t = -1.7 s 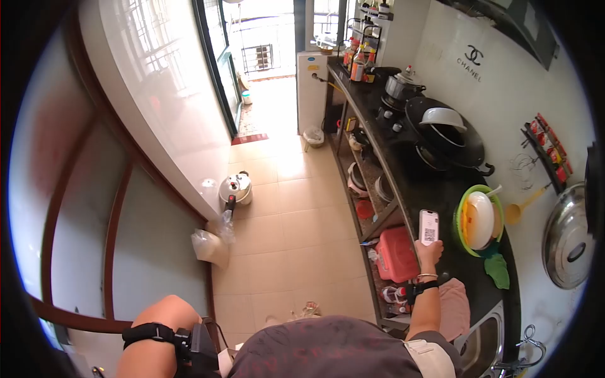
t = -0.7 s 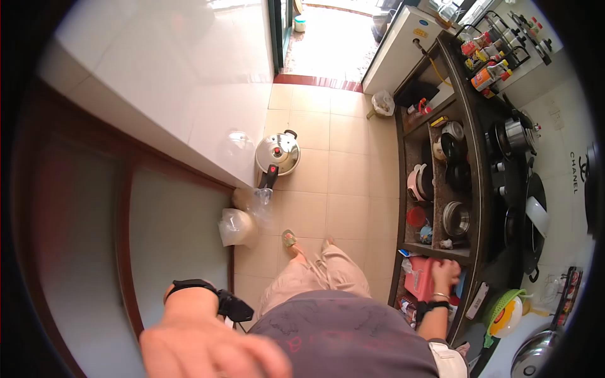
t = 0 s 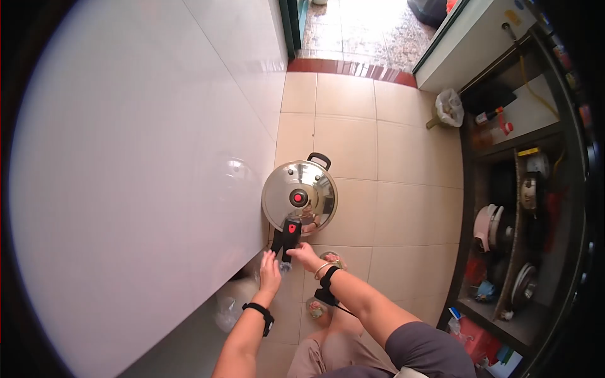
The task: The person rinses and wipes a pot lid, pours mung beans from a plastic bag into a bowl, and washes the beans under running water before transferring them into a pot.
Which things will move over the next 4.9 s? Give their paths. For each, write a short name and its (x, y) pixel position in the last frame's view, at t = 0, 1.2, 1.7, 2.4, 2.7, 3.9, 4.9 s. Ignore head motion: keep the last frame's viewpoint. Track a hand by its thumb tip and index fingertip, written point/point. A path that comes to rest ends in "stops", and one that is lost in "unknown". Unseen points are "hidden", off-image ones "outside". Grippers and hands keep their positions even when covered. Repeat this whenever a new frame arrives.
steel pressure cooker with lid: (299, 198) (384, 256) hidden hidden hidden hidden hidden
left hand: (278, 263)/(274, 254) (355, 312)/(355, 314) unknown
right hand: (287, 251)/(292, 244) (362, 301)/(361, 310) unknown

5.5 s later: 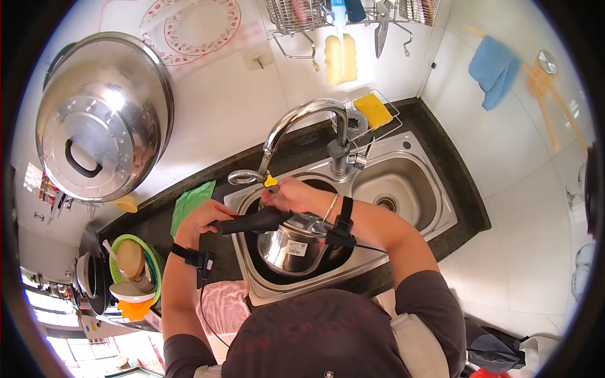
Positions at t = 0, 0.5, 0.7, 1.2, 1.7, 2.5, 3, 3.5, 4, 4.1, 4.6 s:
steel pressure cooker with lid: (293, 238) (291, 238) (292, 241) (292, 242) (293, 245) (288, 244) (281, 246) (273, 241) (266, 242) stops
left hand: (232, 218)/(237, 217) (229, 188)/(240, 194) (241, 187)/(249, 191) (248, 197)/(248, 195) (241, 221)/(238, 217) (251, 244)/(242, 243) (292, 269)/(283, 271) (319, 256)/(317, 252) (317, 247)/(315, 242) (316, 248)/(314, 244) (313, 251)/(306, 242)
right hand: (272, 191)/(266, 194) (274, 188)/(267, 187) (255, 211)/(255, 192) (272, 205)/(269, 195) (275, 200)/(276, 203) (294, 222)/(282, 213) (278, 197)/(276, 205) (292, 196)/(288, 200) (282, 210)/(277, 212) (285, 216)/(278, 222) (277, 192)/(274, 199)

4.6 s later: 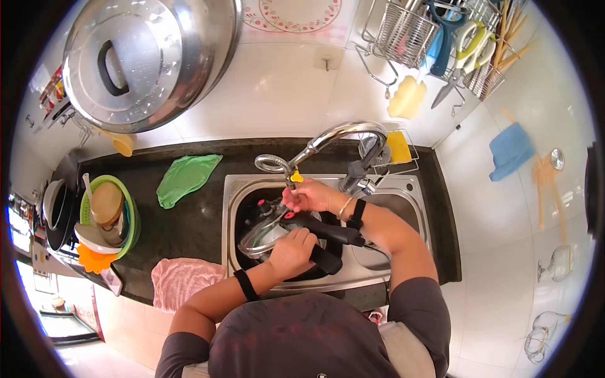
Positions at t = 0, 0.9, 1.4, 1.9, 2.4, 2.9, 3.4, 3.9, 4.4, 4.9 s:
steel pressure cooker with lid: (273, 232) (272, 232) (273, 234) (281, 239) (295, 243) (300, 250) (291, 244) (294, 247) (284, 243) (286, 247)
left hand: (314, 255)/(313, 245) (309, 259)/(306, 243) (312, 252)/(308, 224) (310, 249)/(310, 210) (312, 191)/(321, 190) (314, 201)/(320, 196) (356, 245)/(360, 223) (287, 257)/(300, 242) (307, 273)/(317, 264) (237, 245)/(237, 241)
right hand: (291, 188)/(286, 194) (286, 193)/(283, 198) (318, 273)/(308, 247) (328, 270)/(321, 260) (328, 264)/(326, 260) (334, 260)/(338, 254) (356, 265)/(372, 231) (354, 265)/(366, 227) (340, 223)/(331, 213) (275, 236)/(279, 220)

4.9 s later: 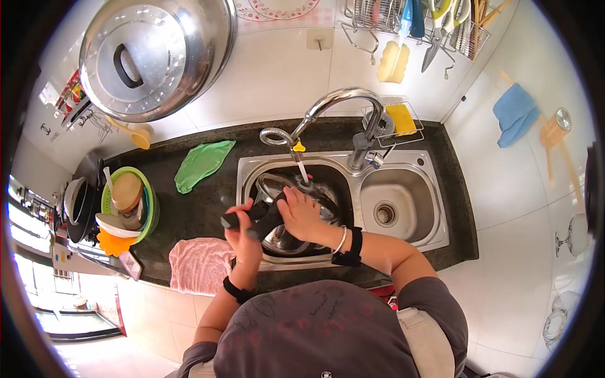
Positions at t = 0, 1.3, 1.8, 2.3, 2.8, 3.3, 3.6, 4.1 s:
steel pressure cooker with lid: (291, 214) (296, 209) (299, 208) (306, 205) (305, 204) (307, 201) (282, 212) (266, 217)
left hand: (243, 211)/(245, 208) (229, 160)/(240, 157) (238, 169)/(244, 173) (241, 188)/(250, 187) (264, 240)/(261, 242) (257, 249)/(256, 251) (232, 278)/(232, 277) (225, 287)/(219, 289)
right hand: (281, 206)/(287, 192) (298, 165)/(300, 163) (289, 163)/(286, 166) (342, 186)/(343, 190) (385, 161)/(390, 161) (354, 182)/(374, 167) (322, 187)/(319, 192) (311, 197)/(305, 204)

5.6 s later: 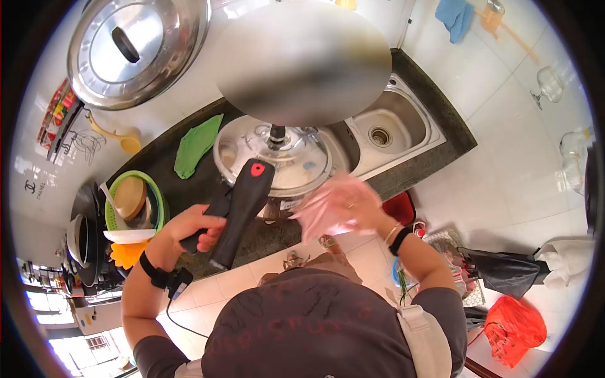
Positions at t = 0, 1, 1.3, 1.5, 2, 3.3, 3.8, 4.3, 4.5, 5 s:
steel pressure cooker with lid: (273, 163) (256, 166) (255, 162) (259, 175) (253, 168) (252, 170) stops
pink cloth: (331, 206) (304, 150) (230, 196) (221, 174) (200, 232) (224, 116) (288, 125) (172, 159) (182, 262) (275, 237)
left hand: (223, 222)/(216, 227) (227, 247)/(220, 253) (228, 249)/(221, 255) (229, 252)/(225, 254) (208, 250)/(216, 250) (221, 257)/(219, 257) (223, 255)/(220, 253) (221, 257)/(221, 256) (198, 268)/(216, 258) (215, 248)/(222, 253)
right hand: (345, 221)/(337, 198) (293, 157)/(297, 142) (243, 219)/(231, 209) (207, 179)/(212, 160) (216, 253)/(203, 233) (246, 122)/(235, 110) (290, 134)/(290, 122) (194, 196)/(189, 189) (231, 278)/(218, 271) (271, 250)/(263, 244)

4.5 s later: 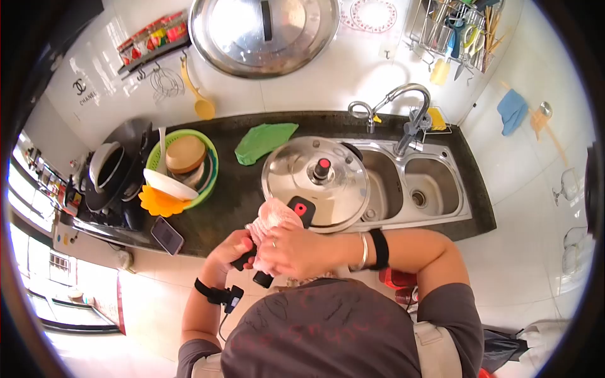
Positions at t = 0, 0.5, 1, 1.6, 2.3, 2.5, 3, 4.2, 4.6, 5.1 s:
steel pressure cooker with lid: (316, 184) (316, 184) (308, 185) (296, 188) (277, 191) stops
pink cloth: (273, 225) (326, 247) (418, 217) (357, 237) (326, 242) (326, 249) (252, 308) (119, 237) (120, 264) (140, 285)
white bowl: (102, 164) (102, 164) (102, 164) (102, 164) (102, 164) (102, 164) (102, 164) (97, 167) (103, 151) (144, 133)
left hand: (250, 243)/(265, 242) (270, 233)/(272, 241) (262, 239)/(264, 243) (254, 247)/(256, 253) (220, 254)/(246, 257) (267, 273)/(272, 268) (251, 310)/(255, 307) (87, 198)/(87, 196) (88, 173)/(88, 171) (106, 181)/(106, 178)
right hand: (279, 264)/(268, 253) (304, 257)/(298, 250) (412, 224)/(412, 219) (361, 251)/(363, 225) (338, 229)/(334, 230) (327, 229)/(319, 237) (245, 308)/(241, 301) (114, 248)/(115, 242) (118, 265)/(113, 265) (134, 278)/(131, 277)

